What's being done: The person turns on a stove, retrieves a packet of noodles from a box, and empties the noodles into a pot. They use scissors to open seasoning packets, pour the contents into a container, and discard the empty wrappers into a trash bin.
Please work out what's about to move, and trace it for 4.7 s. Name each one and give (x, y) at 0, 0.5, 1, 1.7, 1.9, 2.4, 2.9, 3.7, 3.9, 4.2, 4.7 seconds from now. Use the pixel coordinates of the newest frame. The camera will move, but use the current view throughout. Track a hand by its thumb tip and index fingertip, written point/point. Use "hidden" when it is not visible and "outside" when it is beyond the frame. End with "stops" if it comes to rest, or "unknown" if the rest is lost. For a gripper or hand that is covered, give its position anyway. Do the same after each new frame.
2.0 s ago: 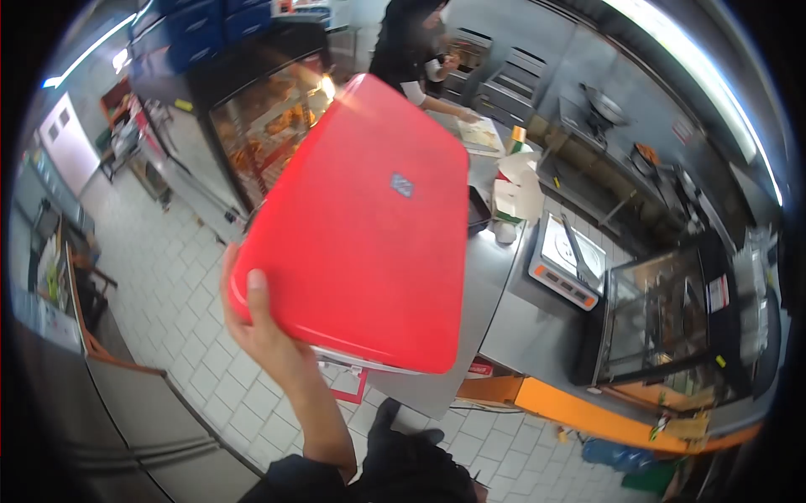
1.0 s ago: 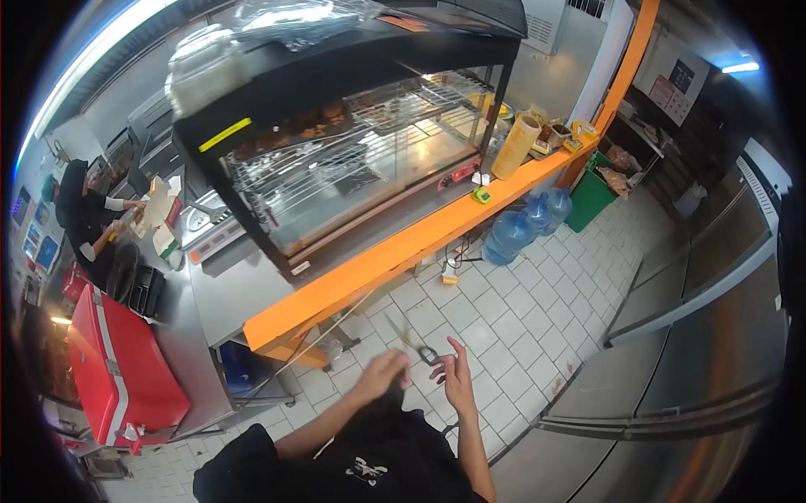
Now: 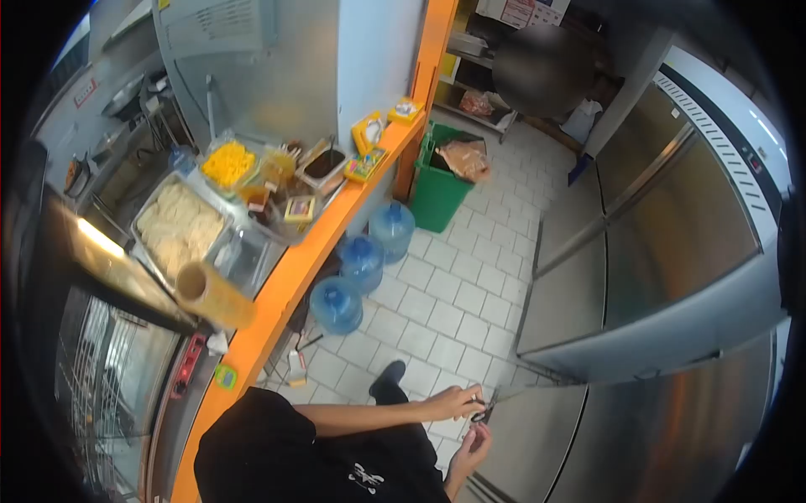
black-handled scissors: (486, 407) (518, 220) (539, 169) (548, 145) (534, 111) hidden hidden hidden hidden (244, 52) (207, 55)
left hand: (482, 406)/(476, 401) (519, 229)/(512, 224) (546, 169)/(539, 173) (508, 141)/(505, 152) (494, 119)/(485, 127) (441, 52)/(440, 54) (387, 97)/(388, 105) (294, 55)/(295, 59) (286, 76)/(285, 80) (266, 79)/(267, 81) (209, 88)/(210, 90)
right hand: (472, 432)/(474, 428) (514, 235)/(510, 235) (551, 261)/(549, 267) (545, 155)/(546, 154) (531, 114)/(530, 117) (474, 98)/(474, 101) (391, 35)/(388, 35) (345, 65)/(348, 66) (320, 64)/(326, 65) (246, 57)/(249, 58) (208, 60)/(208, 59)

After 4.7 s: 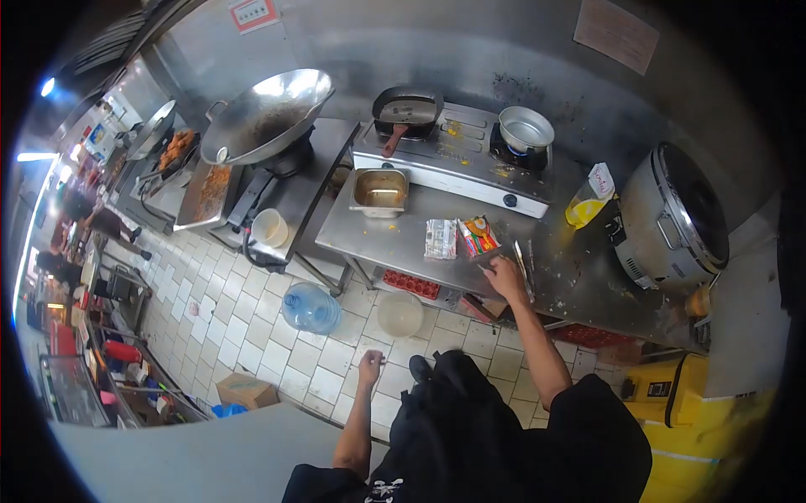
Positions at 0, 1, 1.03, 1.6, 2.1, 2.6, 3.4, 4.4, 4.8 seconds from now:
black-handled scissors: (487, 268) (502, 278) stops
instant noodle packet: (441, 239) (428, 234) (429, 234) (420, 244) (422, 243) (435, 228) (433, 237) (411, 241) (408, 232)
left hand: (380, 352)/(380, 353) (416, 235)/(414, 234) (415, 234)/(414, 234) (414, 234)/(412, 231) (416, 238)/(419, 237) (431, 226)/(432, 219) (422, 230)/(421, 226) (385, 245)/(384, 255) (387, 221)/(401, 217)
right hand: (484, 273)/(492, 264) (426, 251)/(436, 210) (425, 250)/(437, 211) (415, 261)/(428, 238) (421, 242)/(429, 237) (440, 225)/(442, 222) (435, 226)/(439, 226) (413, 216)/(420, 209) (430, 205)/(426, 206)

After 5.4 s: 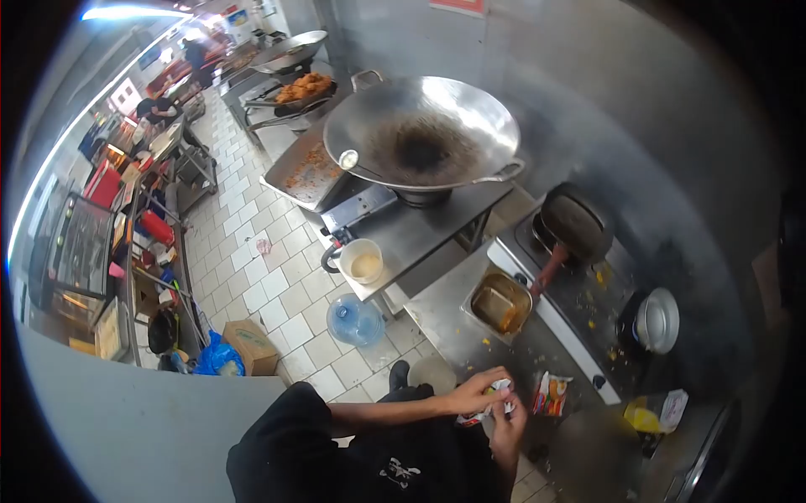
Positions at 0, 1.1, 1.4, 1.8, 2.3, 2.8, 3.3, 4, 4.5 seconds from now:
instant noodle packet: (491, 400) (493, 394) (498, 403) (500, 400) (486, 405) (452, 400) (436, 428) (449, 393) (489, 368)
silver seasoning sachets: hidden hidden hidden hidden hidden hidden hidden (550, 393) (524, 409)
left hand: (508, 388)/(504, 387) (516, 335)/(518, 355) (525, 347)/(532, 364) (517, 345)/(536, 377) (513, 366)/(507, 402) (484, 341)/(500, 401) (486, 363)/(500, 411) (478, 375)/(507, 396) (519, 377)/(515, 367)
right hand: (497, 401)/(496, 400) (501, 378)/(510, 369) (510, 381)/(514, 372) (505, 381)/(513, 365) (513, 384)/(516, 375) (509, 389)/(507, 385) (476, 410)/(475, 408) (558, 402)/(563, 395) (527, 413)/(531, 415)

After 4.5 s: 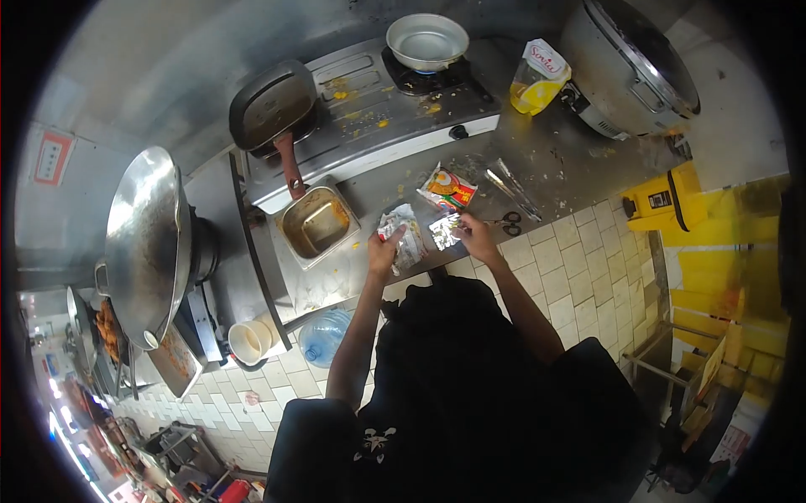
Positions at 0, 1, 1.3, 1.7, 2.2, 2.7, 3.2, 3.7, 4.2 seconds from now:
instant noodle packet: (447, 189) (461, 225) (478, 243) (477, 242) (477, 218) (469, 255) (469, 242) (383, 281) (360, 334)
left hand: (403, 228)/(394, 225) (456, 227)/(457, 221) (487, 242)/(480, 236) (489, 246)/(484, 241) (493, 219)/(492, 216) (524, 223)/(520, 217) (466, 250)/(474, 234) (352, 295)/(355, 290) (319, 361)/(327, 353)
right hand: (452, 230)/(458, 224) (461, 250)/(487, 206) (479, 265)/(513, 229) (478, 264)/(507, 231) (486, 249)/(499, 220) (485, 248)/(479, 237) (490, 234)/(490, 232) (366, 270)/(370, 264) (311, 338)/(315, 351)

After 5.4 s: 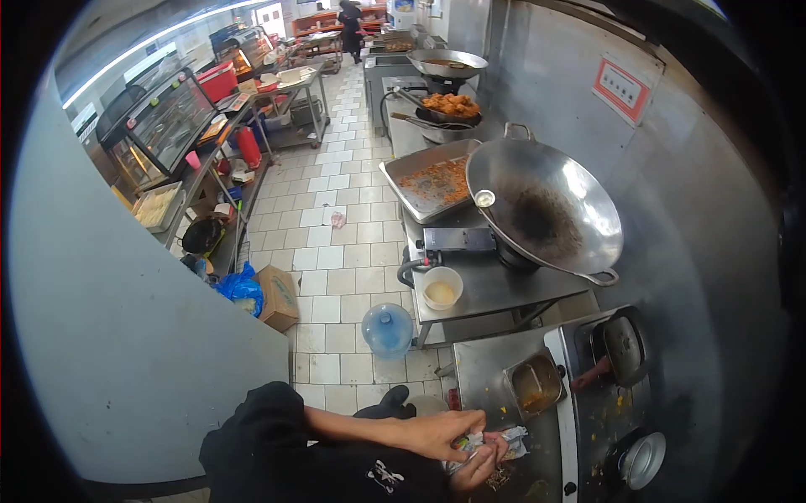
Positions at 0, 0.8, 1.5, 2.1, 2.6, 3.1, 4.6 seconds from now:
instant noodle packet: (489, 448) (490, 446) (480, 444) (518, 502) outside outside (509, 492)
torn wrapper strip: hidden hidden (453, 399) (521, 445) (530, 464) stops
left hand: (462, 454)/(472, 434) (458, 441)/(480, 423) (457, 391)/(460, 377) (514, 439)/(512, 449) outside/(555, 496) outside/(559, 498) (481, 502)/(523, 490)
right hand: (487, 448)/(476, 442) (477, 446)/(469, 445) (462, 447)/(458, 449) outside outside outside outside

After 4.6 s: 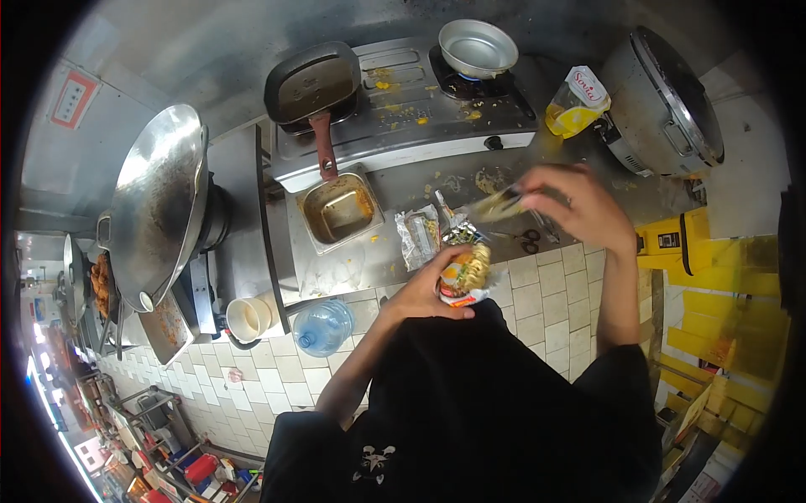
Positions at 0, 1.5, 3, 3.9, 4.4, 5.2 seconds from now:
instant noodle packet: (417, 235) hidden (505, 22) (485, 17) (594, 72) (608, 240)
instant noodle packet: (463, 273) (457, 189) (414, 226) (380, 238) (459, 50) (481, 34)
left hand: (471, 314)/(467, 248) (485, 215)/(438, 182) (458, 236)/(390, 209) (414, 247)/(371, 232) (462, 68)/(433, 39) (486, 26)/(479, 25)
right hand: (526, 205)/(530, 199) (480, 203)/(461, 210) (512, 11)/(514, 13) outside (608, 68)/(605, 70) (623, 241)/(614, 240)

